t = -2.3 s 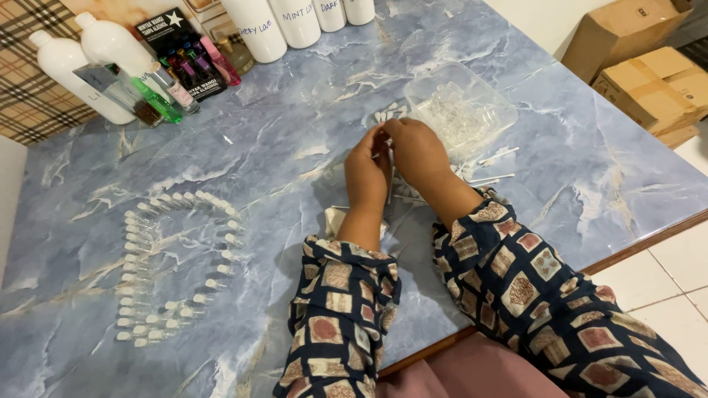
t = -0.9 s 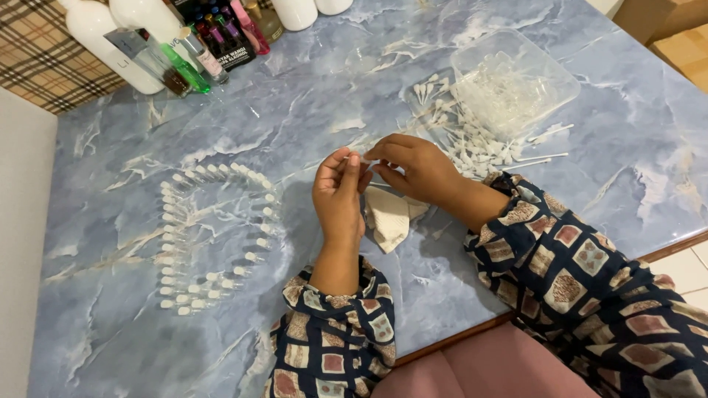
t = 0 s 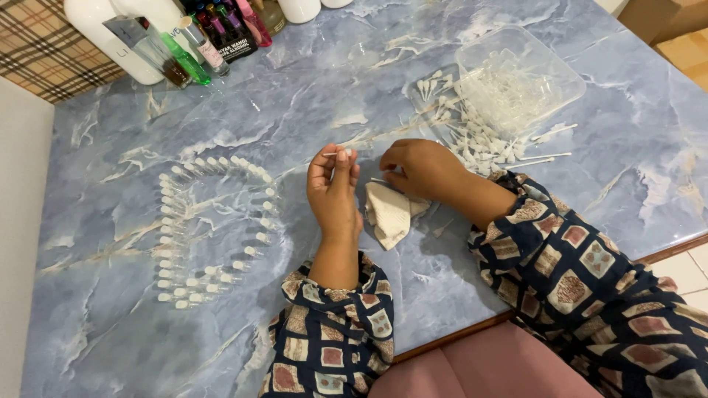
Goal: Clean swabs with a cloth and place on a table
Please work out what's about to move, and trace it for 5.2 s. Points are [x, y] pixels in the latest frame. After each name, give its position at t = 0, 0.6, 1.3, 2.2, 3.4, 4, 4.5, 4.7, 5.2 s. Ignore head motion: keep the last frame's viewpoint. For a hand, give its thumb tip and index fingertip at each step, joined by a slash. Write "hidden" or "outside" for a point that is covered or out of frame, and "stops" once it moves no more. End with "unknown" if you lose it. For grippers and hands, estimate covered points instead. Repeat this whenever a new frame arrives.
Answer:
cream cloth: [389, 213] [389, 213] [389, 213] [389, 213] [395, 182] [396, 180] [396, 181] [399, 174] [388, 183]
white spray pump with thin tube: [343, 153] [338, 152] [355, 155] [336, 155] [370, 150] hidden hidden hidden [359, 158]
white cotton swab: [379, 180] [380, 168] [373, 157] [380, 161] hidden hidden hidden hidden hidden
left hand: [343, 154]/[334, 147] [339, 154]/[334, 147] [353, 155]/[350, 149] [335, 156]/[331, 149] [373, 161]/[369, 153] [379, 159]/[376, 151] [383, 163]/[380, 159] [387, 163]/[382, 151] [370, 159]/[366, 156]
right hand: [387, 172]/[385, 166] [396, 167]/[402, 165] [384, 157]/[388, 158] [393, 159]/[395, 158] [384, 144]/[386, 137] [383, 148]/[385, 146] [386, 148]/[389, 146] [393, 138]/[395, 139] [374, 156]/[379, 145]

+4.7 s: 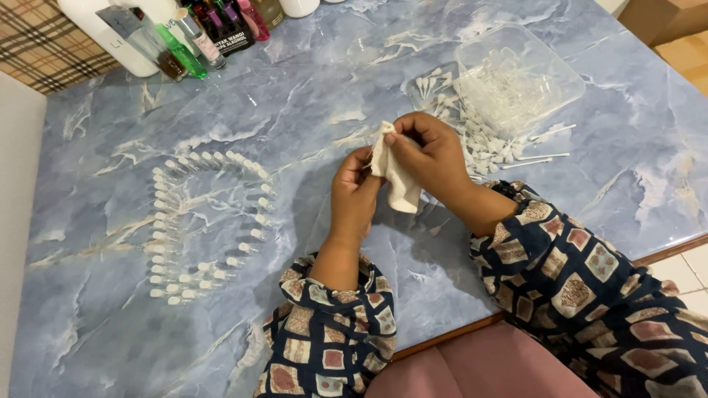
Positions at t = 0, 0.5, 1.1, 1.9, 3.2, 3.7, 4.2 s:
cream cloth: [396, 171] [384, 181] [390, 193] [393, 207] stops
white spray pump with thin tube: hidden [356, 156] [343, 149] [379, 137] [369, 142] [379, 145] [378, 141]
left hand: [384, 160]/[379, 148] [367, 157]/[363, 154] [339, 149]/[340, 152] [365, 156]/[350, 126] [373, 157]/[376, 148] [380, 159]/[386, 150] [371, 157]/[378, 139]
right hand: [390, 136]/[393, 136] [371, 153]/[375, 143] [377, 166]/[379, 162] [383, 139]/[385, 134] [381, 158]/[367, 132] [379, 161]/[371, 133] [371, 161]/[373, 124]

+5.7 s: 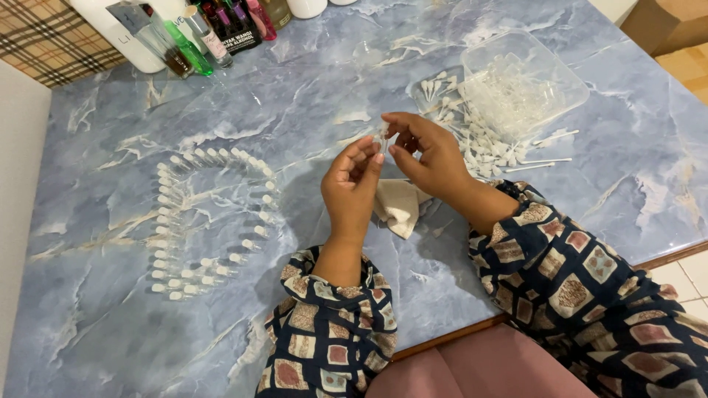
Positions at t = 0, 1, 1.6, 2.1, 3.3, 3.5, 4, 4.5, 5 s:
white spray pump with thin tube: [382, 135] [378, 137] [383, 140] [378, 138] [377, 156] [374, 142] [374, 140] [374, 141] [382, 144]
right hand: [392, 145]/[387, 117] [386, 150]/[380, 121] [393, 141]/[391, 126] [389, 144]/[385, 139] [382, 153]/[379, 143] [385, 151]/[380, 139] [386, 151]/[377, 123] [385, 154]/[379, 128] [385, 151]/[389, 127]

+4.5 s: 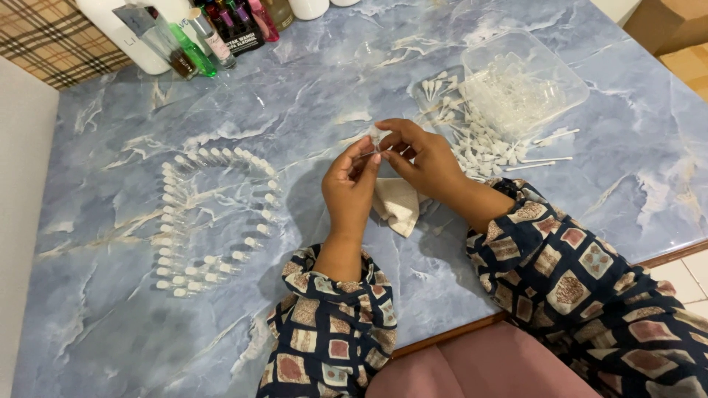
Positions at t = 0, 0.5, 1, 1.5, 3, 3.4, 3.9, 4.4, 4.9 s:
white spray pump with thin tube: [375, 139] [383, 142] [364, 143] [180, 182] hidden hidden hidden hidden hidden
left hand: [377, 157]/[366, 137] [381, 160]/[376, 140] [363, 161]/[359, 136] [182, 205]/[165, 181] [166, 189]/[179, 171] [163, 188]/[179, 168] [163, 188]/[178, 165] [158, 179]/[170, 162] [193, 168]/[209, 155]
right hand: [385, 152]/[379, 126] [386, 149]/[390, 125] [368, 150]/[365, 126] [194, 194]/[200, 186] [197, 171]/[185, 166] [197, 169]/[188, 163] [199, 171]/[189, 160] [182, 169]/[175, 158] [230, 158]/[227, 149]

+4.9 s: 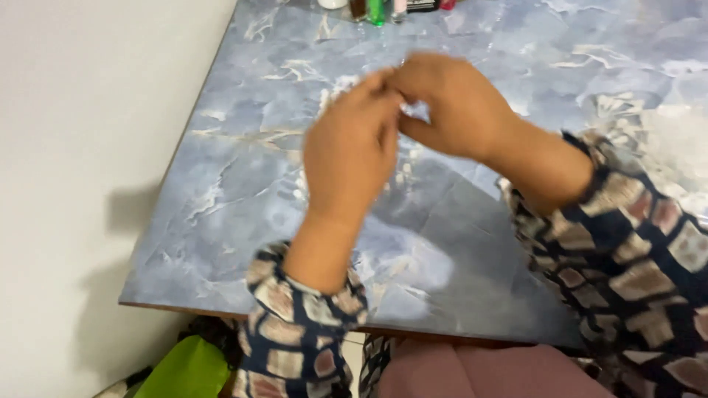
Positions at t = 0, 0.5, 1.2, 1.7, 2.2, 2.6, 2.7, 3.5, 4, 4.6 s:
clear plastic pump with thin tube: hidden hidden hidden hidden hidden hidden hidden [664, 56] [518, 122] [519, 125]
left hand: [387, 115]/[403, 107] [478, 205]/[480, 203] [476, 208]/[479, 210] outside [680, 101]/[679, 93] [664, 100]/[652, 111] [660, 99]/[650, 113] [679, 63]/[682, 30] [518, 126]/[513, 107] [515, 128]/[515, 110]
right hand: [400, 118]/[406, 108] [470, 210]/[462, 192] [473, 211]/[467, 202] [672, 81]/[684, 20] [684, 98]/[682, 85] [652, 124]/[643, 117] [657, 123]/[648, 117] [666, 57]/[679, 50] [527, 127]/[530, 115] [513, 143]/[524, 116]

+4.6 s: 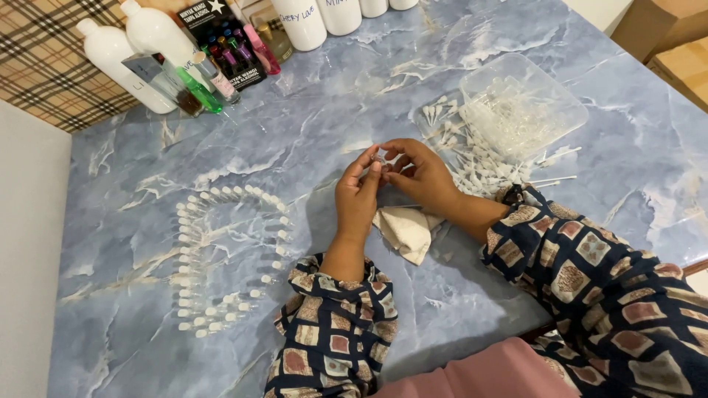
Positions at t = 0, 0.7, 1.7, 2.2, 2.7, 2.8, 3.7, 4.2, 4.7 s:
cream cloth: [407, 232] [407, 232] [407, 232] [407, 232] [407, 232] [407, 232] [378, 193] [382, 183] [376, 184]
clear plastic pump with thin tube: [382, 158] [382, 159] [385, 161] [377, 162] [377, 158] [370, 155] [347, 155] [365, 159] [365, 155]
left hand: [377, 163]/[373, 145] [382, 167]/[372, 146] [384, 170]/[375, 151] [379, 167]/[370, 150] [378, 165]/[370, 150] [373, 164]/[366, 150] [352, 161]/[343, 151] [369, 166]/[358, 153] [367, 166]/[360, 152]
right hand: [383, 175]/[383, 148] [386, 174]/[384, 148] [385, 163]/[380, 147] [384, 164]/[381, 150] [387, 162]/[384, 150] [391, 164]/[388, 157] [384, 170]/[382, 169] [385, 160]/[381, 157] [380, 158]/[378, 152]

